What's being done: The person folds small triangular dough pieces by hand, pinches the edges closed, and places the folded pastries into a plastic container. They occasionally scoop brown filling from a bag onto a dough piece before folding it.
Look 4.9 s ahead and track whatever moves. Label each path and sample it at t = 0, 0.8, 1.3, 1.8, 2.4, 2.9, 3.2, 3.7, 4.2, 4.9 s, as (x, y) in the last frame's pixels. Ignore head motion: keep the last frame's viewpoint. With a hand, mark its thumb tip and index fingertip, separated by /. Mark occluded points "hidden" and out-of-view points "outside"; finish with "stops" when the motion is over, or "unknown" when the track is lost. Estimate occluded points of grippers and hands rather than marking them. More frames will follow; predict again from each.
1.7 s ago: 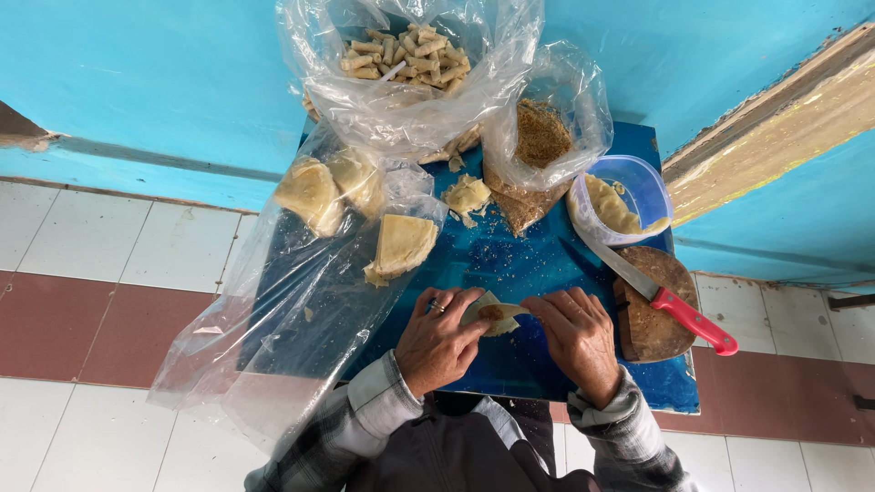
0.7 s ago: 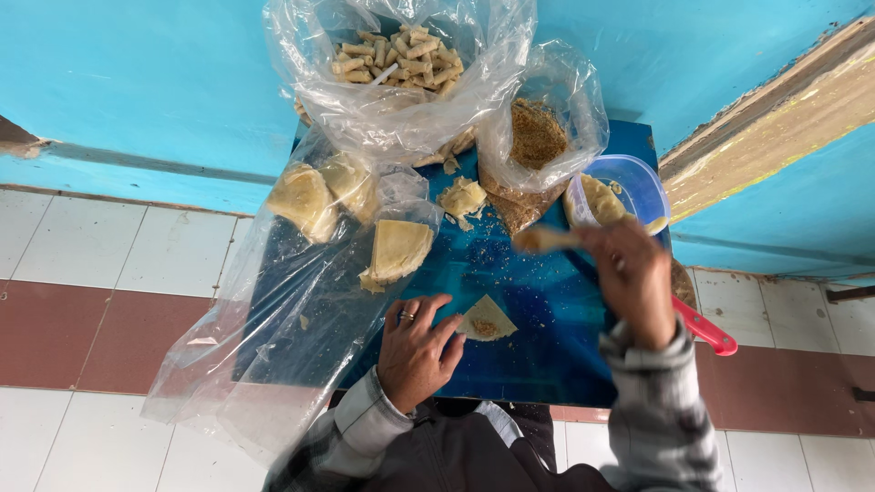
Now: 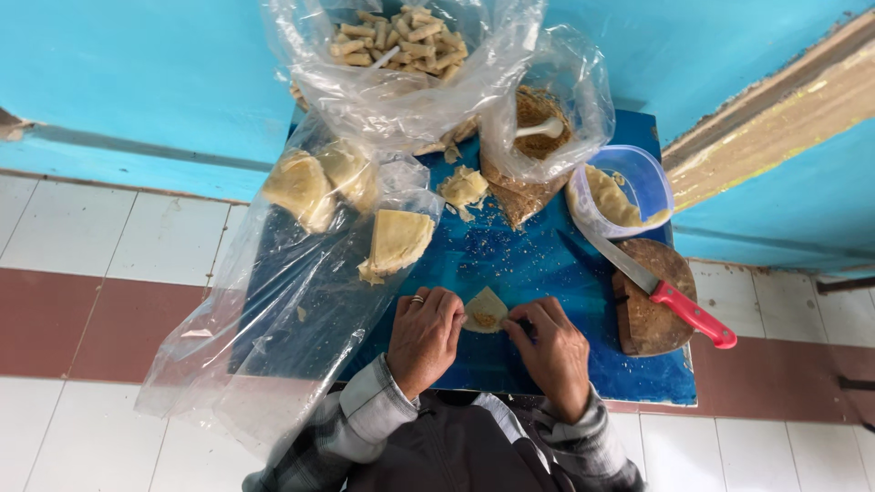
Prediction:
triangular dough wrapper: (484, 312) (485, 310) (488, 310) (482, 304) (480, 300) (483, 298) (484, 296) (484, 296) (482, 289) (484, 273)
left hand: (463, 317)/(456, 315) (473, 316)/(468, 314) (481, 339)/(485, 315) (470, 331)/(476, 325) (472, 316)/(468, 311) (481, 312)/(475, 311) (477, 308)/(472, 303) (477, 302)/(472, 300) (469, 302)/(476, 291) (467, 283)/(472, 271)
right hand: (507, 325)/(515, 316) (500, 319)/(511, 308) (502, 326)/(514, 305) (484, 336)/(488, 311) (480, 318)/(486, 305) (491, 307)/(492, 297) (491, 308)/(488, 303) (490, 308)/(491, 301) (487, 304)/(488, 295) (486, 291)/(491, 259)

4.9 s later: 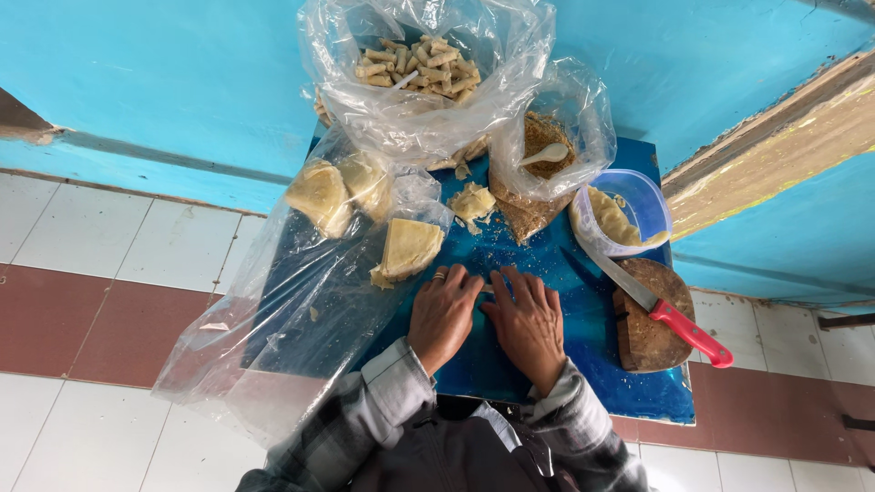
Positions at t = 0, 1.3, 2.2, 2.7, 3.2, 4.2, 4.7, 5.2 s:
triangular dough wrapper: hidden (466, 214) (487, 317) stops
left hand: (470, 298)/(476, 286) (467, 281)/(461, 254) (468, 320)/(473, 306) (455, 312)/(460, 296) (469, 343)/(471, 330) (473, 355)/(472, 341) stops
right hand: (488, 306)/(495, 275) (486, 199)/(480, 201) (594, 241)/(612, 234) (603, 240)/(623, 223) (518, 325)/(484, 296) (549, 330)/(523, 312) (549, 169)/(544, 160) (559, 141)/(561, 146)

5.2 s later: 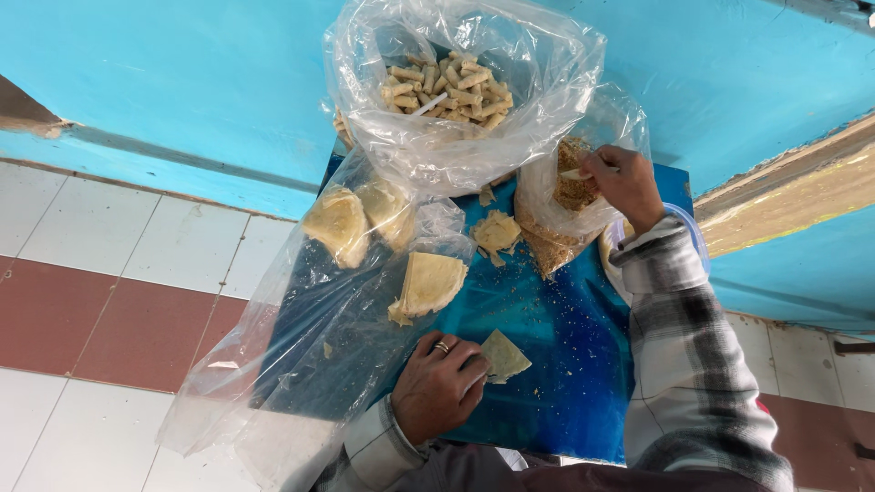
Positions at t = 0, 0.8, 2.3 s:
small white plastic spoon: (574, 174) (586, 188) (504, 351)
left hand: (482, 379)/(485, 368) (469, 359)/(471, 351) (485, 352)/(483, 316)
right hand: (583, 158)/(584, 163) (614, 180)/(606, 177) (523, 360)/(517, 345)

